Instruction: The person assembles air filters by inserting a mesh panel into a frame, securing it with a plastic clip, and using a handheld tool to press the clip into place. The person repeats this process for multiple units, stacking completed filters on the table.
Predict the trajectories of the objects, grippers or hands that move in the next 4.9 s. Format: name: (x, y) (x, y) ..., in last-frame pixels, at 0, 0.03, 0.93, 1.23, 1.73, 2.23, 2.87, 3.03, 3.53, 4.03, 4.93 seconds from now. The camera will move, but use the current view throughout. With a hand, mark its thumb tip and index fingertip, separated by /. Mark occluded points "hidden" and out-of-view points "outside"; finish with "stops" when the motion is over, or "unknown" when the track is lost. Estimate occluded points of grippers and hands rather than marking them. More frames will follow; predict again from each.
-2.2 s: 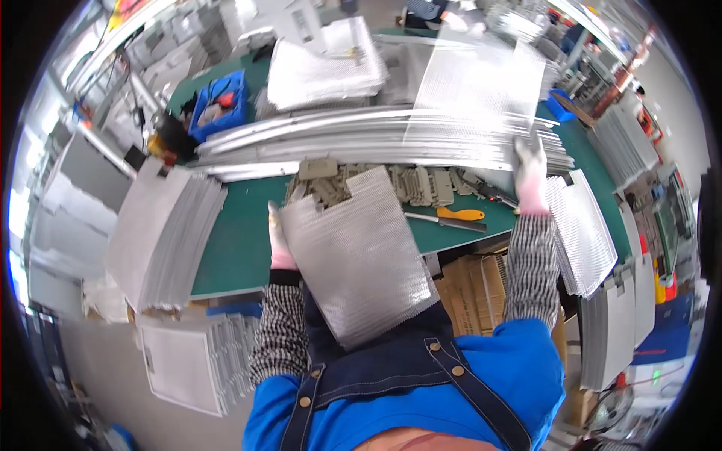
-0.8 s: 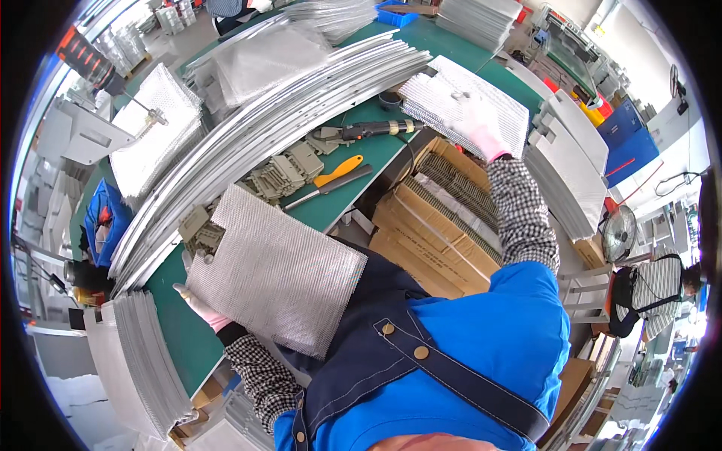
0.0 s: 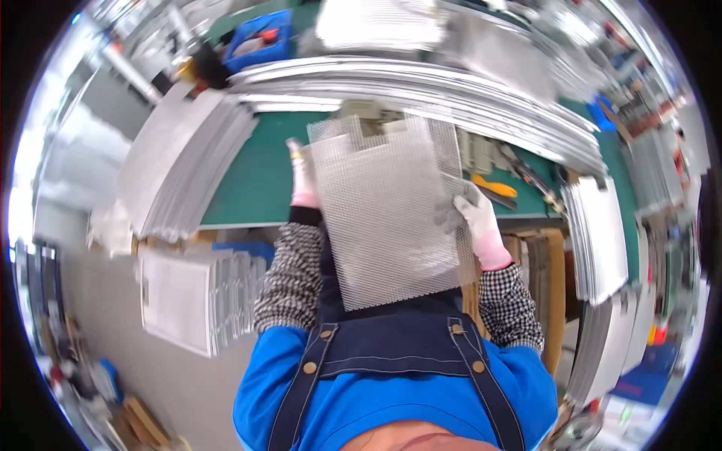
notched silver mesh filter panel: (384, 220) (377, 222) (329, 187) (325, 193) (347, 190) (398, 237) (401, 230) (400, 225) (394, 231) (395, 225) (393, 222)
notched coarse mesh sheet: (389, 212) (380, 214) (331, 187) (327, 194) (345, 199) (401, 236) hidden hidden hidden hidden hidden
grey-green plastic clip: hidden hidden hidden hidden hidden hidden (481, 157) (489, 113) (404, 148) (396, 149) (389, 155)
left hand: (283, 146)/(321, 140) (283, 146)/(321, 141) (189, 131)/(242, 93) (182, 128)/(218, 103) (218, 119)/(242, 106) (357, 217)/(378, 161) (345, 188)/(374, 161) (353, 167)/(375, 151) (337, 172)/(372, 153) (374, 170)/(366, 148) (364, 154)/(366, 141)
right hand: (463, 195)/(460, 180) (448, 195)/(444, 180) (409, 221)/(411, 179) (401, 234)/(395, 201) (417, 225)/(410, 206) (446, 267)/(440, 254) (498, 157)/(494, 140) (494, 126)/(488, 110) (422, 147)/(414, 138) (414, 149)/(406, 144) (422, 160)/(405, 136)

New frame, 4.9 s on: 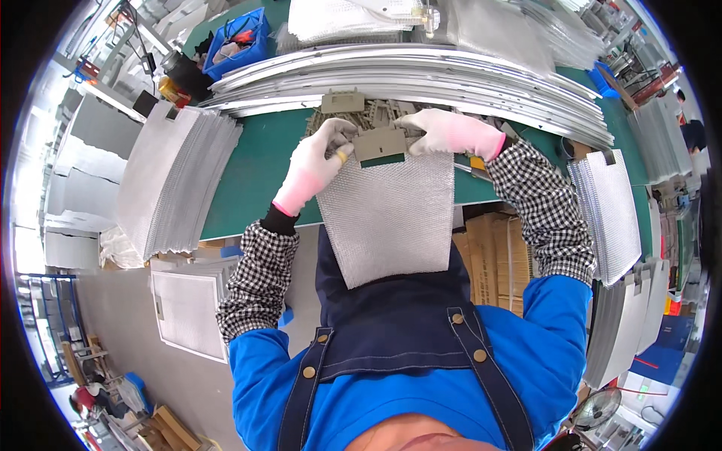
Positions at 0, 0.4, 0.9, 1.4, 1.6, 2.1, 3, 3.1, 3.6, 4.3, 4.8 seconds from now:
notched silver mesh filter panel: (389, 214) (388, 221) (393, 219) (390, 206) (387, 210) (391, 211) (400, 228) (398, 227) (392, 229) (396, 233) (380, 219)
grey-green plastic clip: (379, 144) (385, 158) (392, 160) (385, 150) (381, 151) (391, 157) (414, 184) (408, 186) (396, 189) (386, 201) (362, 187)
long aluminium frame strip: hidden hidden hidden hidden hidden (364, 34) (362, 172) (360, 175) (370, 177) (377, 187) (365, 166)
left hand: (352, 147)/(353, 133) (369, 157)/(376, 133) (365, 175)/(372, 144) (337, 149)/(340, 139) (324, 152)/(330, 142) (322, 153)/(331, 145) (349, 189)/(341, 181) (339, 191)/(332, 182) (327, 202)/(314, 176) (338, 219)/(327, 197) (323, 190)/(308, 186)
right hand: (414, 147)/(395, 122) (416, 161)/(406, 142) (425, 160)/(416, 145) (422, 109)/(406, 94) (490, 88)/(488, 83) (527, 87)/(524, 75) (399, 174)/(389, 161) (402, 180)/(391, 165) (463, 173)/(457, 155) (466, 188)/(458, 173) (440, 219)/(436, 201)

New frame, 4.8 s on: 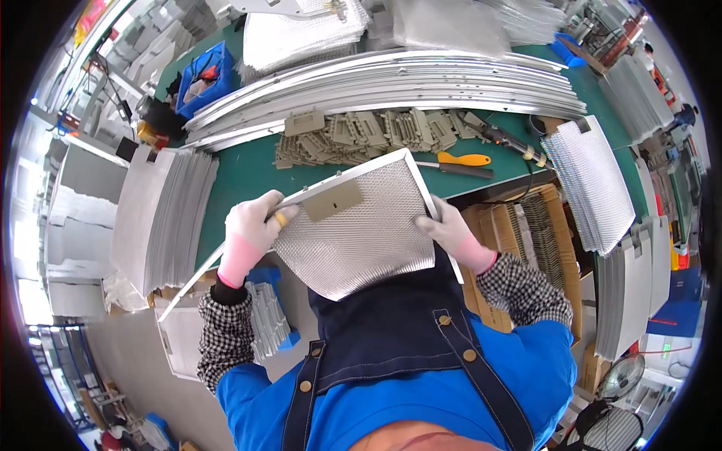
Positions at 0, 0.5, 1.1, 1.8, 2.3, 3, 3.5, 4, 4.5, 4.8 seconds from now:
notched silver mesh filter panel: (355, 229) (362, 206) (383, 170) (302, 170) (236, 156) (344, 267) (320, 286) (336, 268) (356, 264) (346, 270)
grey-green plastic clip: (333, 202) (350, 133) (399, 86) (294, 78) (278, 172) (273, 305) (260, 332) hidden hidden hidden
long aluminium frame strip: (333, 180) (331, 116) (390, 72) (282, 61) (172, 203) (264, 313) (253, 341) (262, 324) (271, 305) (233, 258)
left hand: (296, 210)/(282, 209) (262, 157)/(260, 155) (320, 239)/(321, 235) (271, 274)/(250, 256) (224, 258)/(228, 244) (287, 228)/(285, 217) (298, 246)/(298, 236) (323, 214)/(315, 209) (402, 212)/(405, 196) (388, 219)/(382, 196)
right hand: (415, 220)/(410, 203) (434, 186)/(421, 180) (459, 172)/(447, 165) (388, 162)/(380, 145) (288, 102)/(288, 98) (376, 202)/(373, 191) (321, 225)/(317, 217) (396, 192)/(396, 183) (425, 202)/(426, 206) (403, 211)/(400, 190)

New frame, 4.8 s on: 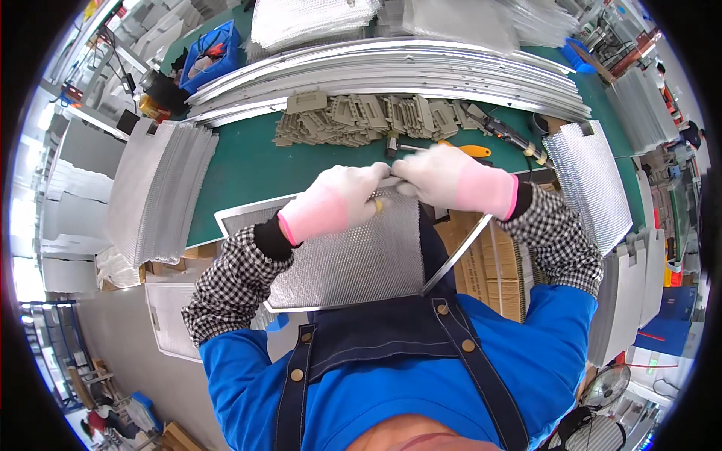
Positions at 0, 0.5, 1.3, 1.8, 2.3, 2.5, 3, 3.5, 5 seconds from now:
notched silver mesh filter panel: (338, 250) (301, 161) (353, 208) (339, 217) (376, 214) (372, 213) (375, 216) (382, 229) (229, 162)
grey-green plastic clip: hidden hidden (383, 267) (376, 267) (381, 269) (378, 269) (374, 269) (371, 270) (171, 186)
long aluminium frame strip: (226, 231) (293, 243) (387, 272) (381, 271) (383, 275) (379, 274) (373, 274) (372, 273) (160, 190)
small metal hammer: (420, 150) hidden hidden hidden hidden hidden hidden hidden (437, 160)
left hand: (385, 202)/(381, 179) (194, 137)/(203, 127) (252, 143)/(211, 107) (332, 160)/(324, 147) (336, 175)/(335, 156) (315, 169)/(315, 142) (361, 156)/(315, 116) (355, 212)/(353, 201) (326, 114)/(321, 99)
right hand: (400, 195)/(399, 174) (411, 154)/(415, 125) (376, 119)/(374, 119) (346, 144)/(341, 129) (378, 166)/(367, 140) (353, 161)/(349, 145) (381, 162)/(374, 149) (417, 190)/(381, 178) (408, 144)/(415, 140)

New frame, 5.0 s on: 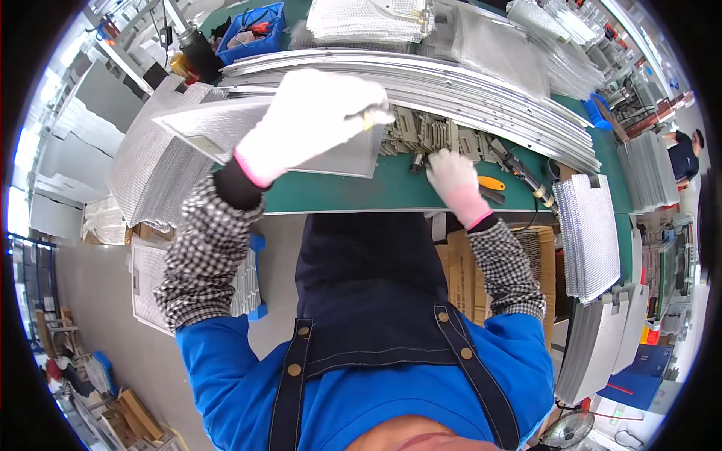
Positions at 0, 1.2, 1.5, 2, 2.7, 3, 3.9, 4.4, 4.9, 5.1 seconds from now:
notched silver mesh filter panel: (271, 138) (280, 128) (278, 128) (280, 128) (285, 126) (287, 125) (280, 126) (274, 203) (371, 207) (379, 205)
grey-green plastic clip: (204, 145) (205, 142) (206, 141) (218, 130) (214, 131) (217, 129) (216, 129) (287, 150) (367, 180) (380, 171)
long aluminium frame strip: (192, 147) (199, 141) (201, 142) (212, 131) (208, 129) (210, 128) (208, 128) (198, 174) (368, 166) (387, 158)
small metal hammer: (457, 183) (450, 122) (464, 185) (458, 181) stops
large white handheld riveting tool: hidden outside outside outside (347, 10) (348, 13) (363, 32) (499, 57) (372, 50) (362, 51)
left hand: (377, 116)/(375, 102) (383, 107)/(363, 94) (382, 111)/(364, 102) (394, 114)/(378, 101) (389, 116)/(381, 87) (390, 118)/(382, 89) (393, 117)/(376, 94) (160, 221)/(183, 203) (305, 162)/(309, 161) (355, 174)/(347, 157)
right hand: (428, 163)/(436, 160) (435, 116)/(428, 104) (436, 177)/(440, 168) unknown

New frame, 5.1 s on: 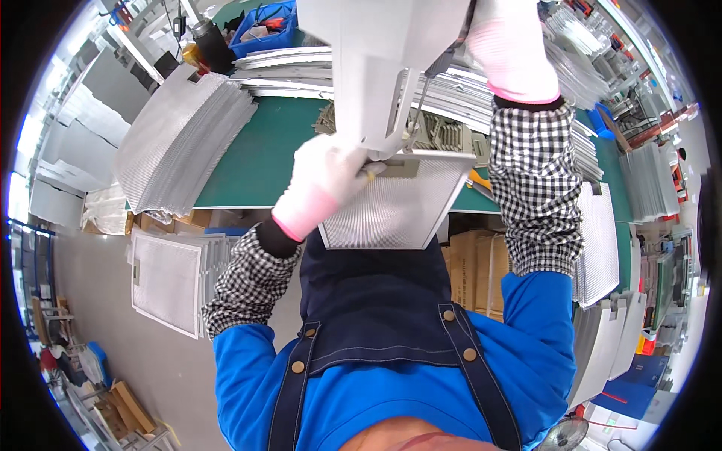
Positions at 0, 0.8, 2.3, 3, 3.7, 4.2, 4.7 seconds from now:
notched silver mesh filter panel: (389, 203) (380, 221) (146, 294) (163, 272) stops
grey-green plastic clip: (397, 168) hidden hidden hidden hidden (129, 263) (129, 263)
long aluminium frame strip: (404, 156) (377, 247) (98, 288) (126, 274) stops
large white handheld riveting tool: (381, 51) (445, 133) outside outside outside outside hidden
notched silver mesh sheet: (160, 130) (160, 130) (160, 130) (160, 130) (120, 112) (331, 144) (380, 196)
thin dark translucent mesh sheet: hidden hidden hidden hidden (556, 64) (548, 84) (391, 206)
left hand: (372, 169)/(366, 153) (366, 187)/(371, 165) (142, 343)/(142, 343) (106, 185)/(93, 183) (120, 43)/(111, 30) (206, 96)/(235, 78) (303, 112)/(343, 110)

